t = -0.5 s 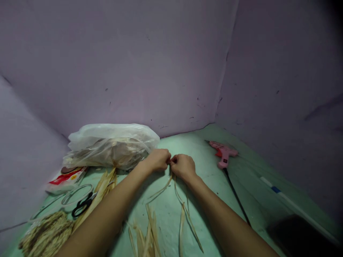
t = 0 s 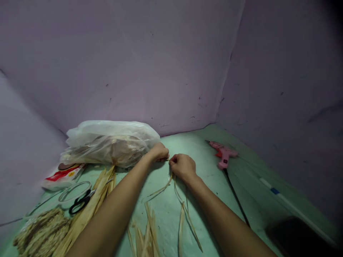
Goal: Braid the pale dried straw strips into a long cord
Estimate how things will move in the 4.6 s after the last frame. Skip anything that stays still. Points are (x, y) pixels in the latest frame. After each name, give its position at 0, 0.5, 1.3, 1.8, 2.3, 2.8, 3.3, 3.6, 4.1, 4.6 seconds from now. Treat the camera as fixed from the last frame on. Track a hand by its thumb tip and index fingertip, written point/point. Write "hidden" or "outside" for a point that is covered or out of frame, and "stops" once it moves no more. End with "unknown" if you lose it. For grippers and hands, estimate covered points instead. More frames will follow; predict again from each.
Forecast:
right hand: (172, 161)/(172, 162) (172, 161)/(169, 160) (170, 161)/(167, 146) (171, 162)/(167, 146) (171, 160)/(168, 146) (171, 159)/(171, 142) (173, 157)/(169, 145) (171, 158)/(166, 142) (173, 158)/(170, 156) (169, 160)/(168, 160)

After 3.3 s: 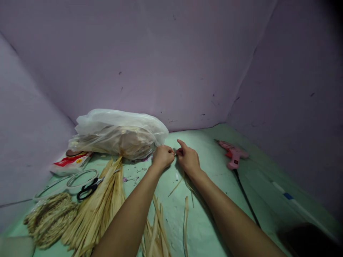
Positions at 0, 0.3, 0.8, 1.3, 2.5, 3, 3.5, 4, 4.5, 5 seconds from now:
right hand: (180, 153)/(177, 141) (178, 154)/(175, 137) (180, 154)/(177, 151) (176, 155)/(175, 155) stops

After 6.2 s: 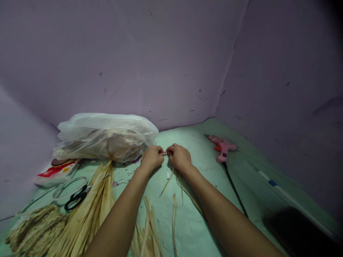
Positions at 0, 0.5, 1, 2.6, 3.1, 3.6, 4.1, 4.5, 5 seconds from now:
left hand: (163, 154)/(163, 155) (163, 156)/(164, 156) (164, 156)/(164, 157) (160, 154)/(161, 154) (161, 152)/(159, 147) (163, 150)/(164, 151) (164, 153)/(164, 154) (167, 153)/(168, 155) (166, 153)/(165, 153)

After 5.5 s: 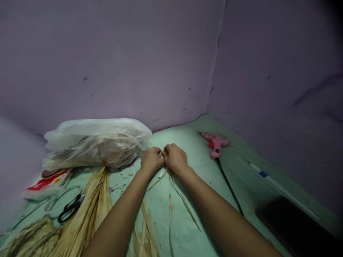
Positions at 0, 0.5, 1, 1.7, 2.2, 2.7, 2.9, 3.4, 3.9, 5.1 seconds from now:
small bunch of pale straw strips tied at one end: (168, 173) (170, 177) (165, 180) (164, 173) (162, 171) (164, 175) (164, 174) (168, 168) (168, 167) (163, 161)
left hand: (160, 155)/(162, 155) (159, 155)/(161, 154) (160, 155)/(161, 152) (154, 157)/(157, 157) (160, 165)/(160, 169) (160, 166)/(160, 170) (159, 167)/(161, 171) (158, 169)/(159, 169) (156, 159)/(156, 159) (162, 161)/(161, 162)
right hand: (165, 153)/(165, 152) (167, 159)/(168, 160) (165, 165)/(164, 165) (165, 166)/(165, 165) (165, 165)/(166, 167) (160, 159)/(165, 161) (163, 162)/(165, 164) (168, 161)/(168, 165) (167, 160)/(167, 164) (162, 159)/(166, 162)

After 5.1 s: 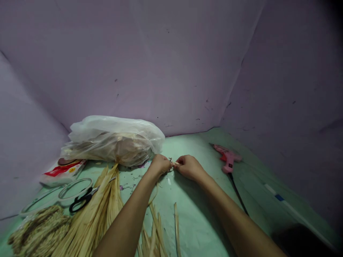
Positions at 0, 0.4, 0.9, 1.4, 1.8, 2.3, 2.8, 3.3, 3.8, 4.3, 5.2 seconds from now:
small bunch of pale straw strips tied at one end: (174, 166) (174, 165) (174, 164) (175, 164) (174, 165) (174, 166) (173, 169) (177, 171) (173, 176) stops
left hand: (173, 167)/(171, 167) (174, 164)/(171, 167) (172, 164)/(170, 167) (174, 165)/(170, 169) (173, 162)/(169, 167) (173, 163)/(171, 167) (174, 162)/(172, 169) (172, 167)/(174, 168) (173, 169)/(172, 169) (170, 169)/(171, 169) (169, 158)/(170, 159)
right hand: (173, 165)/(176, 168) (175, 164)/(176, 167) (176, 164)/(176, 168) (176, 163)/(176, 168) (174, 165)/(176, 170) (174, 166)/(176, 168) (175, 171)/(174, 172) (185, 149)/(189, 153) (173, 168)/(173, 171) (173, 165)/(175, 170) (173, 161)/(173, 160)

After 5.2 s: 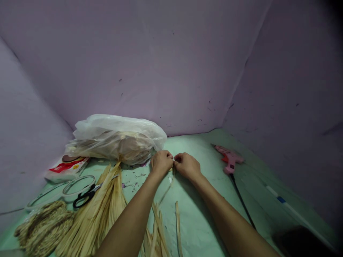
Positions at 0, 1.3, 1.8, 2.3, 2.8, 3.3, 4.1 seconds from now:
left hand: (171, 158)/(172, 159) (172, 168)/(171, 169) (170, 167)/(171, 166) (171, 166)/(172, 167) (172, 165)/(173, 166) (172, 164)/(172, 166) (174, 166)/(170, 167)
right hand: (175, 161)/(175, 160) (177, 167)/(177, 170) (177, 165)/(182, 169) (177, 165)/(182, 168) (179, 166)/(182, 167) (178, 165)/(182, 167) (177, 166)/(175, 169)

